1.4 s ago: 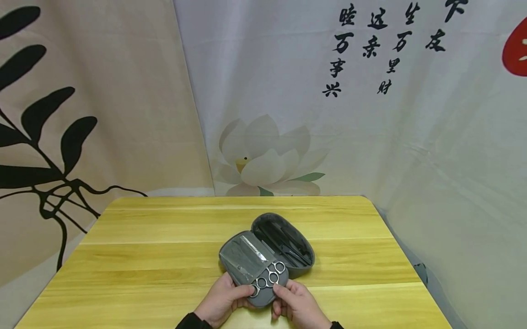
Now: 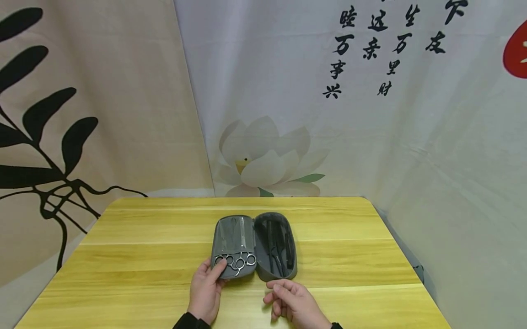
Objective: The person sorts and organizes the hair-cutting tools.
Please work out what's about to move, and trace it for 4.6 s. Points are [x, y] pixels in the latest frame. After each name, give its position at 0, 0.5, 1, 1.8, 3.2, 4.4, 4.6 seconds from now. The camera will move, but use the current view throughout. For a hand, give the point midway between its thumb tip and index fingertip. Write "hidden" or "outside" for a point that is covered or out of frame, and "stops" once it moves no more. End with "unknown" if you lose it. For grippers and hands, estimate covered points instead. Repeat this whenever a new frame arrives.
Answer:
left hand: [219, 256] [218, 255] [219, 253] [221, 254] [219, 248] stops
right hand: [266, 286] [267, 286] [272, 282] [284, 273] stops

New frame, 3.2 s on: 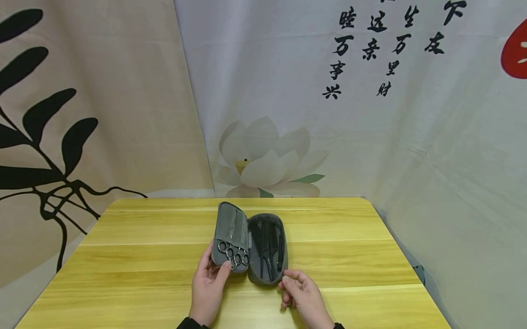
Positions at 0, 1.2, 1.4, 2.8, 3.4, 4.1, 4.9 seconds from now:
gray zippered hair-cutting tool case: [250, 245] [250, 247] [252, 247] [266, 249] stops
left hand: [219, 249] [219, 247] [222, 246] [270, 277] [270, 281] [272, 284] [266, 268]

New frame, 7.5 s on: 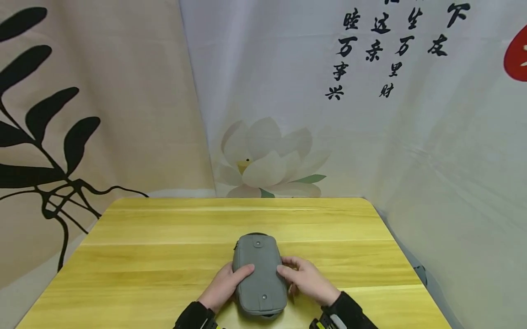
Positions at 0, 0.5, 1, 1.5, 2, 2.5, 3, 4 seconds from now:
right hand: [275, 262] [244, 236] [230, 257] [231, 259] [234, 254] [228, 246] [229, 241] [230, 238]

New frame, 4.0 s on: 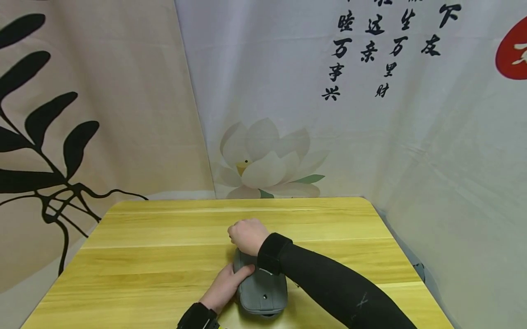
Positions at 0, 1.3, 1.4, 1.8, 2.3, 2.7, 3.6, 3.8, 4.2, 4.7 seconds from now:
right hand: [230, 239] [232, 237] [232, 236] [233, 236] [237, 234] [242, 232] [247, 232] [249, 233] [251, 233] [254, 234]

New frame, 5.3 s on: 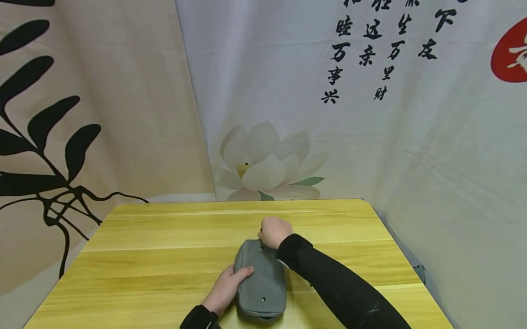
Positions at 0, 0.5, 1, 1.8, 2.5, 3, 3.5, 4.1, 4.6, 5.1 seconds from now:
right hand: [259, 236] [261, 237] [264, 237] [265, 236] [268, 237] [274, 238] [276, 243] [273, 240] [275, 244] [280, 248]

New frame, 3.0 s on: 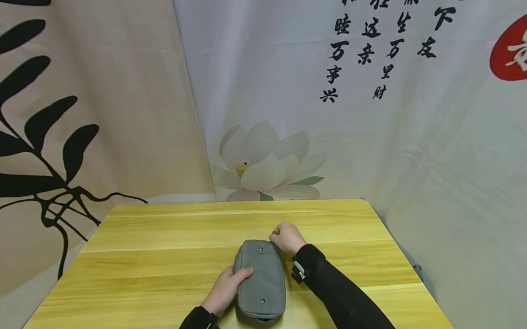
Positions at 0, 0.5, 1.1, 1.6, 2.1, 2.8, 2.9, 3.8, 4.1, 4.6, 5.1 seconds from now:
right hand: [273, 239] [275, 243] [272, 240] [275, 244] [279, 248] [278, 253] [277, 254] [275, 257] [275, 258] stops

